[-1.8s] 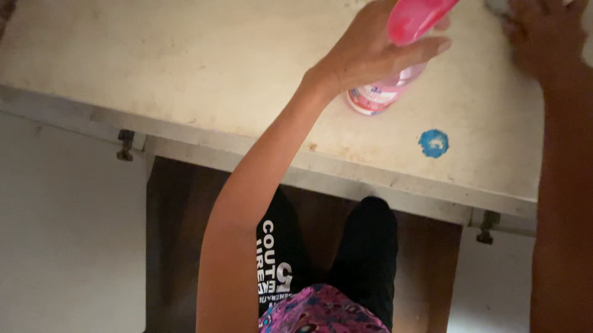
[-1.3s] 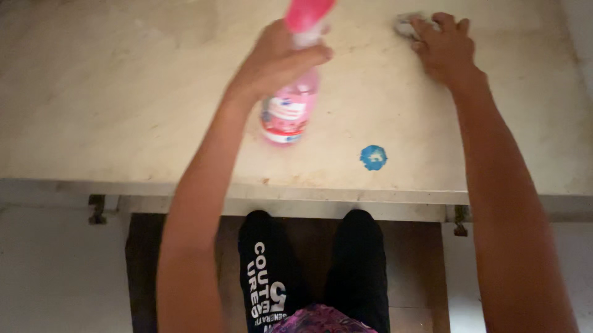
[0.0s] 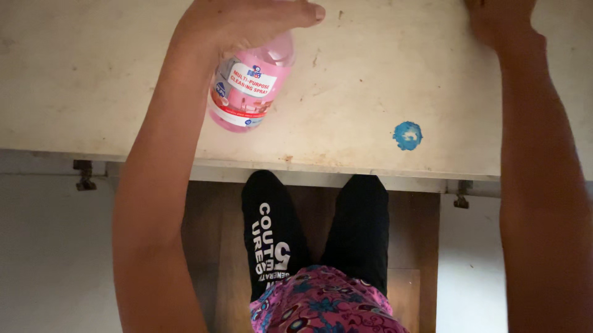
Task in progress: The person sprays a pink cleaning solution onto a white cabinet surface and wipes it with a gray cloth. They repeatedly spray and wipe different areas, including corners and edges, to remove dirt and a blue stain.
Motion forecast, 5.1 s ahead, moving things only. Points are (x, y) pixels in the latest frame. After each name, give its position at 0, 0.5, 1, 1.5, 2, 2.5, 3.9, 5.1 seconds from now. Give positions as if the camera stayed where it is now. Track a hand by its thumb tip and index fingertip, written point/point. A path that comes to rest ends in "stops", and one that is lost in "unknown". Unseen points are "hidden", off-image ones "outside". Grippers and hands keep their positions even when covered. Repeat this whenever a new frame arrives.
pink spray bottle: (257, 72) (219, 42) (316, 33) (315, 24) outside outside outside outside
left hand: (319, 19)/(298, 17) outside outside outside outside outside outside outside

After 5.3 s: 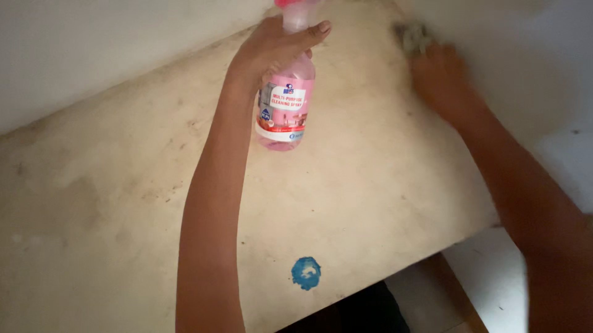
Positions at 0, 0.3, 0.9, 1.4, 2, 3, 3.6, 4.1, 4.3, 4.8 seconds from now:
pink spray bottle: (288, 86) (323, 100) (329, 118) (283, 137) (214, 170) (118, 188) (46, 208) (26, 195) (8, 210) outside
gray cloth: (413, 38) (443, 76) (440, 73) (434, 71) (415, 58) (383, 1) (94, 96) (223, 39) (98, 99) (168, 65)
left hand: (328, 29)/(308, 49) (375, 49)/(345, 74) (391, 74)/(360, 87) (330, 86)/(311, 92) (245, 124)/(231, 127) (123, 128)/(120, 145) (19, 139)/(36, 149) outside/(3, 157) outside outside
right hand: (425, 73)/(423, 68) (450, 113)/(446, 101) (447, 110)/(443, 86) (444, 104)/(438, 86) (423, 82)/(422, 70) (340, 54)/(325, 40) (128, 114)/(96, 110) (230, 54)/(223, 52) (124, 112)/(109, 111) (189, 83)/(177, 82)

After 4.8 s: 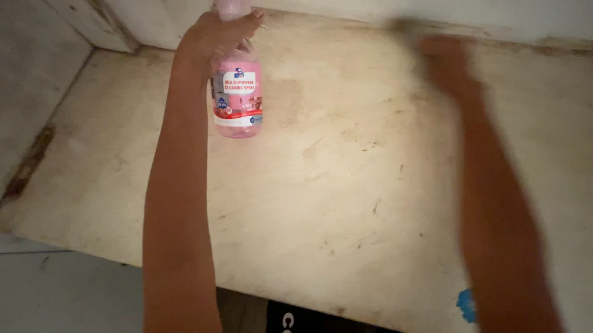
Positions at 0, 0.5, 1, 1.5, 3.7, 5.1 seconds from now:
pink spray bottle: (237, 72) (234, 79) (228, 90) (236, 90) (211, 103) (211, 103)
gray cloth: (410, 35) (335, 47) (434, 58) (323, 129) (507, 98) (388, 80)
left hand: (260, 15)/(247, 35) (246, 20)/(228, 26) (227, 34)/(214, 46) (245, 44)/(229, 45) (445, 15)/(442, 27) (362, 68)/(358, 37)
right hand: (412, 59)/(403, 53) (356, 69)/(349, 65) (442, 89)/(433, 76) (362, 142)/(340, 132) unknown

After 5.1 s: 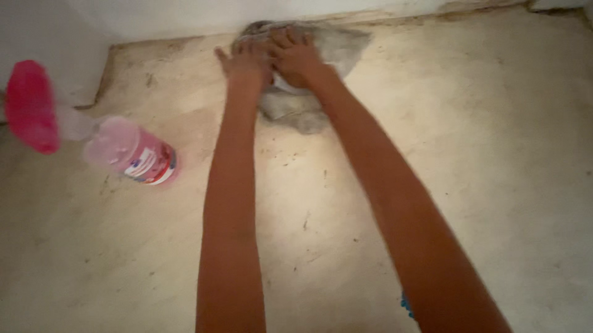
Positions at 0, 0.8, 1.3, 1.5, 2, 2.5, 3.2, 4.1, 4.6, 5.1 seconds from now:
gray cloth: (301, 74) (425, 47) (386, 52) (291, 64) (341, 53) (541, 36) (557, 79) (590, 160) (554, 61) (535, 33)
left hand: (271, 69)/(258, 40) (446, 44)/(445, 18) (370, 50)/(364, 27) (286, 68)/(271, 42) (334, 56)/(326, 31) (545, 34)/(542, 8) (566, 107)/(578, 77) outside (579, 60)/(586, 30) (562, 36)/(561, 10)
right hand: (276, 65)/(270, 44) (456, 38)/(471, 18) (384, 52)/(397, 27) (303, 66)/(304, 42) (364, 46)/(372, 25) (574, 30)/outside (564, 106)/outside outside (567, 58)/(580, 31) (542, 31)/(553, 6)

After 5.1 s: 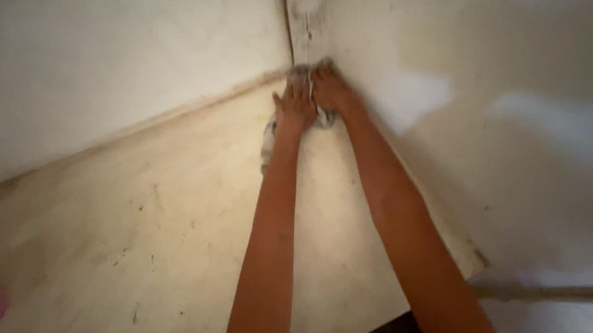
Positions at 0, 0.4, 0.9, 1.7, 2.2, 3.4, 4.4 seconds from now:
gray cloth: (306, 97) (325, 114) (441, 261) (329, 139) (313, 131) (322, 226) (228, 297)
left hand: (313, 99)/(307, 82) (332, 138)/(328, 115) (452, 322)/(462, 274) (320, 149)/(312, 123) (311, 138)/(302, 116) (249, 258)/(247, 247) outside/(100, 329)
right hand: (313, 93)/(313, 75) (337, 127)/(344, 104) (450, 295)/(472, 263) (335, 135)/(341, 110) (317, 122)/(320, 101) (299, 156)/(293, 148) (318, 127)/(336, 118)

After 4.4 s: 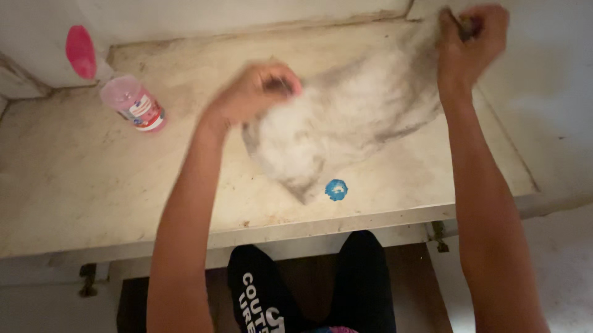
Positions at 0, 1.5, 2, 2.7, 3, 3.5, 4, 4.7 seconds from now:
gray cloth: (347, 116) (392, 83) (228, 71) (380, 40) (410, 42) (324, 49) (224, 55) (337, 51)
left hand: (287, 97)/(292, 90) (378, 92)/(380, 76) (205, 80)/(187, 69) (395, 50)/(390, 32) (421, 57)/(420, 41) (301, 51)/(299, 37) (209, 62)/(188, 47) (352, 60)/(343, 41)
right hand: (446, 23)/(464, 15) (388, 79)/(404, 66) (215, 89)/(210, 67) (399, 63)/(402, 49) (429, 59)/(439, 46) (317, 52)/(327, 36) (219, 68)/(217, 51) (364, 72)/(361, 54)

